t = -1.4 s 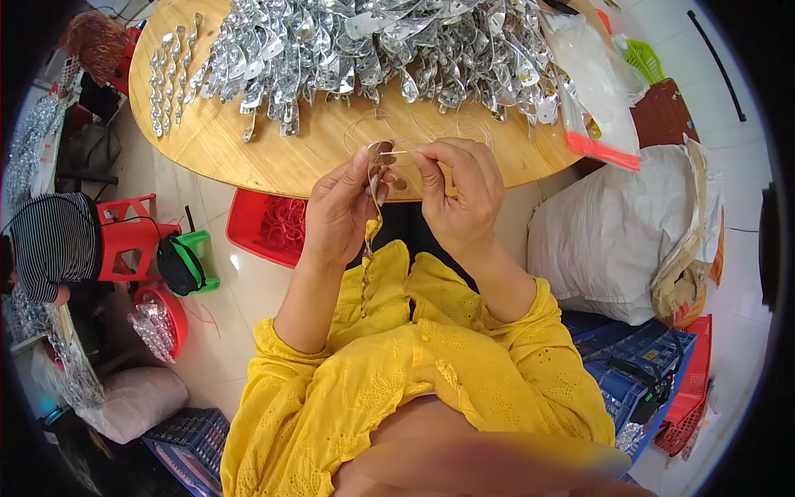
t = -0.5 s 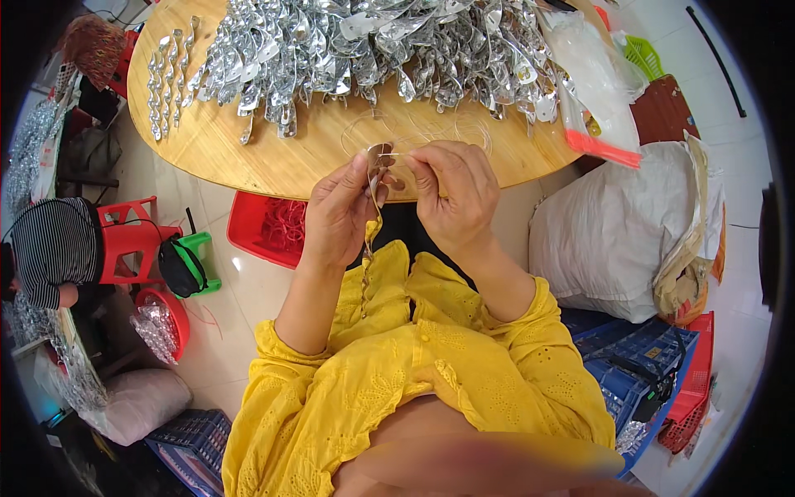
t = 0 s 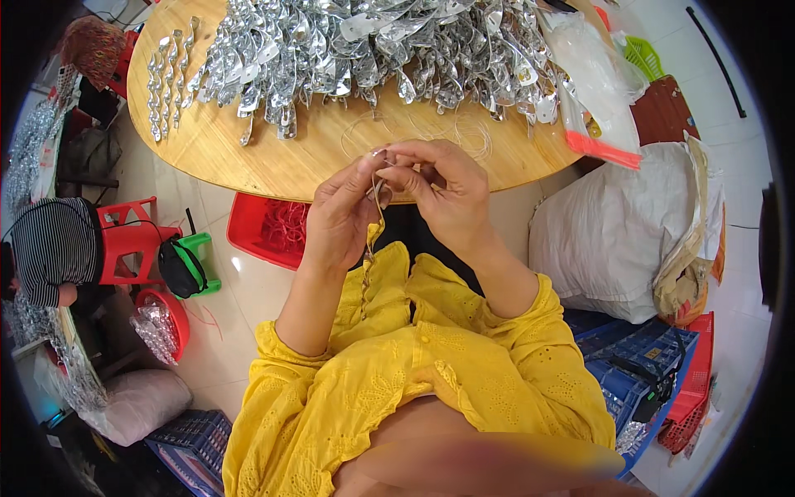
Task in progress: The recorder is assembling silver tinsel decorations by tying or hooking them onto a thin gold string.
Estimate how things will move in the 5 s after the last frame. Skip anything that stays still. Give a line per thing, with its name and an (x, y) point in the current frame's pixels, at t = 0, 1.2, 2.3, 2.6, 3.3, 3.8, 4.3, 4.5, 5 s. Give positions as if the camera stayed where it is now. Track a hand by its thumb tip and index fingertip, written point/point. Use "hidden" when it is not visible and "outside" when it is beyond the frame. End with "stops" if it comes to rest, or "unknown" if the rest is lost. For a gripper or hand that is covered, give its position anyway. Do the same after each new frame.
twisted silver spiral ornament: (371, 236) (356, 240) (381, 241) (386, 237) (384, 241) (391, 235) (385, 228) (387, 227) (368, 225)
thin gold string: (383, 162) (426, 125) (457, 116) (451, 105) (442, 132) (447, 134) (446, 167) (445, 174) (461, 144)
left hand: (358, 159)/(391, 148) (368, 114)/(366, 122) (458, 118)/(461, 130) (454, 117)/(460, 126) (443, 151)/(449, 118) (441, 152)/(450, 142) (446, 172)/(446, 188) (446, 178)/(438, 199) (415, 143)/(423, 147)
right hand: (399, 170)/(401, 151) (484, 132)/(487, 127) (468, 128)/(473, 118) (469, 108)/(473, 88) (460, 164)/(500, 157) (473, 152)/(458, 119) (457, 184)/(445, 154) (464, 188)/(446, 170) (506, 148)/(489, 146)

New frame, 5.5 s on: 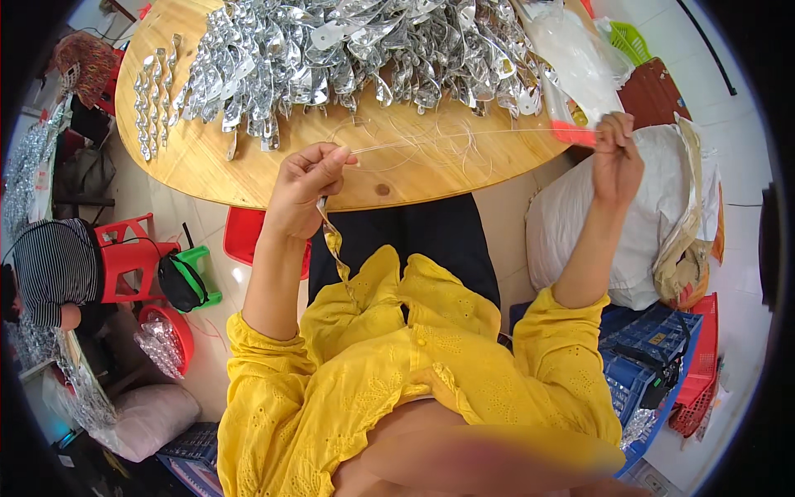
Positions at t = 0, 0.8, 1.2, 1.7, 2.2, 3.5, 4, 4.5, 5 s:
twisted silver spiral ornament: (333, 242) (304, 196) (97, 119) (151, 101) hidden (173, 87) stops
twisted silver spiral ornament: hidden hidden hidden hidden hidden (388, 30) (385, 57) (281, 252) (374, 257)
left hand: (345, 153)/(353, 163) (307, 273)/(323, 250) (101, 115)/(102, 108) (157, 106)/(153, 104) outside (352, 55)/(342, 59) (314, 118)/(300, 94) (233, 205)/(264, 177) (392, 209)/(407, 225)
right hand: (626, 139)/(635, 128) (558, 71)/(536, 52) (478, 185)/(465, 173) (496, 203)/(488, 194) (490, 206)/(482, 192) outside outside (519, 36)/(522, 11) (529, 194)/(501, 207)

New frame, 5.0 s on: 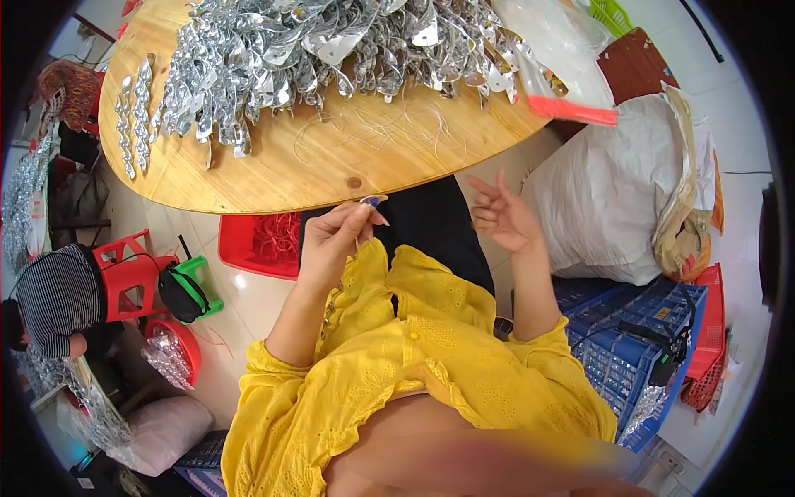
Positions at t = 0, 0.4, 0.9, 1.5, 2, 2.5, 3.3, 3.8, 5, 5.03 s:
twisted silver spiral ornament: (349, 255) (346, 264) (332, 254) (333, 241) (334, 241) (339, 247) (345, 249) (334, 231) (353, 245) (354, 244)
thin gold string: hidden (510, 171) (459, 166) (349, 165) (345, 170) (338, 170) (372, 124) (389, 118) (396, 95) (395, 95)
left hand: (362, 204)/(380, 219) (365, 203)/(385, 210) (331, 180)/(360, 178) (313, 169)/(343, 159) (323, 172)/(350, 162) (329, 178)/(358, 171) (370, 119)/(373, 128) (334, 114)/(336, 123) (397, 107)/(403, 99) (400, 109)/(405, 99)
right hand: (509, 174)/(480, 190) (510, 163)/(502, 159) outside (366, 184)/(366, 178) (360, 184)/(363, 181) (359, 184)/(373, 140) (397, 125)/(401, 115) (447, 116)/(447, 111) (417, 109)/(416, 100) (419, 108)/(417, 100)

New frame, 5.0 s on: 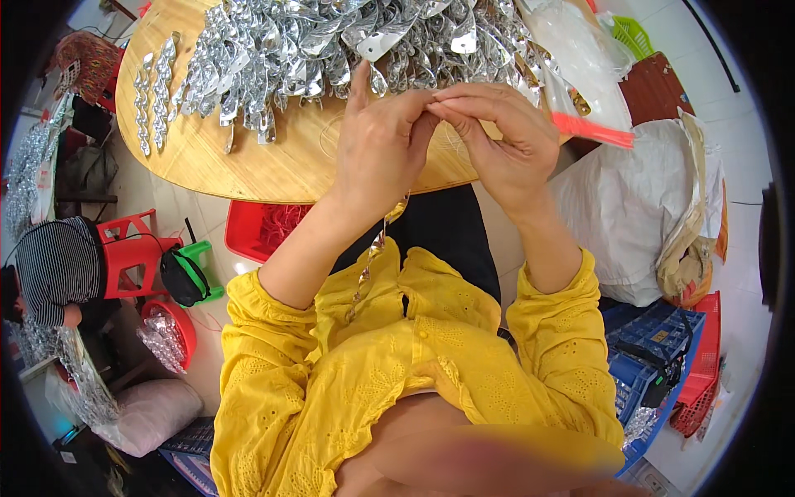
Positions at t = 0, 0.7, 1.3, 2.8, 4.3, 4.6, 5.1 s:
twisted silver spiral ornament: (376, 242) (371, 239) (381, 233) (336, 253) (97, 116) (144, 102) (144, 100)
thin gold string: (431, 99) (434, 140) (428, 141) (436, 176) hidden hidden hidden
left hand: (434, 113)/(439, 104) (425, 145)/(431, 117) (428, 156)/(435, 150) (408, 175)/(414, 188) (109, 122)/(104, 109) (149, 104)/(145, 94) (159, 98)/(156, 90)
right hand: (454, 114)/(454, 107) (462, 157)/(501, 156) (461, 159)/(439, 144) (499, 164)/(476, 153) (463, 178)/(454, 165) (479, 189)/(471, 179) (484, 189)/(477, 176)

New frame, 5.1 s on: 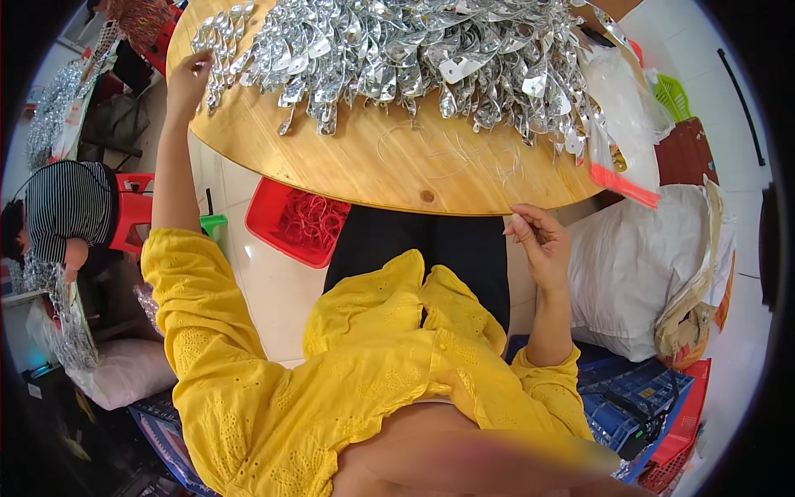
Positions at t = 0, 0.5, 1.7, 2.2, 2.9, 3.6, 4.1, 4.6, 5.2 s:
twisted silver spiral ornament: hidden hidden hidden (365, 14) (438, 249) (406, 249) (448, 245) (431, 234) (436, 237)
thin gold string: hidden hidden hidden hidden hidden (507, 208) (521, 197) (499, 175) (483, 168)
left hand: (213, 62)/(211, 53) (241, 42)/(237, 35) outside (247, 60)/(255, 60) (447, 262)/(460, 230) (441, 202)/(455, 205) (495, 209)/(509, 215) (470, 191)/(486, 186) (476, 207)/(489, 195)
right hand: (519, 223)/(514, 210) (513, 227)/(509, 214) (505, 239)/(500, 228) (526, 241)/(530, 195) (417, 266)/(411, 260) (529, 215)/(535, 205) (534, 192)/(525, 172) (545, 173)/(519, 163) (495, 183)/(493, 171)

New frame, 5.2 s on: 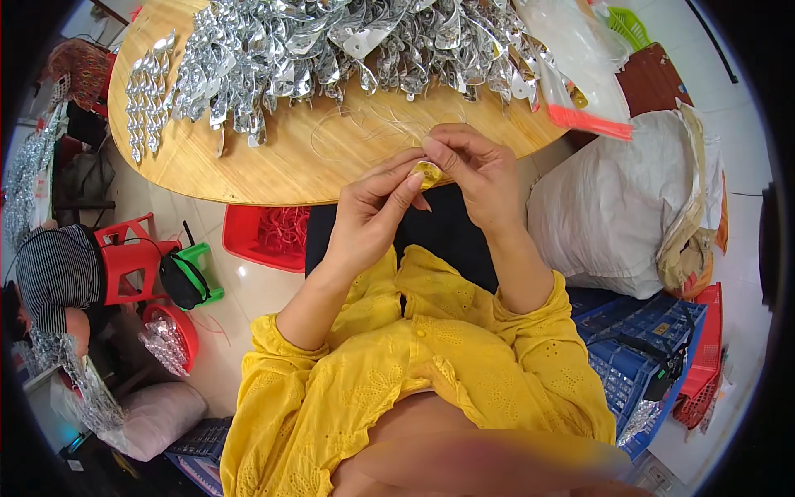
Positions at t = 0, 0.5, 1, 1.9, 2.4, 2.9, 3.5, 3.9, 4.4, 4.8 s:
twisted silver spiral ornament: (385, 224) (380, 224) (364, 202) (370, 211) (370, 211) (377, 215) (398, 212) (368, 215) (362, 196) (359, 195)
thin gold string: (420, 139) (424, 129) (399, 132) (375, 149) (379, 146) (381, 146) (390, 113) (414, 126) (412, 109) (412, 103)
left hand: (419, 182)/(432, 166) (413, 178)/(424, 157) (341, 135)/(374, 123) (348, 139)/(381, 134) (348, 142)/(383, 134) (359, 149)/(386, 136) (359, 98)/(372, 99) (386, 100)/(385, 109) (361, 94)/(359, 104) (354, 94)/(353, 104)
right hand: (437, 152)/(432, 140) (424, 143)/(409, 137) (426, 132)/(417, 120) (397, 169)/(399, 162) (404, 165)/(406, 158) (390, 163)/(403, 107) (420, 121)/(419, 117) (449, 135)/(447, 123) (468, 107)/(463, 96) (477, 98)/(470, 85)

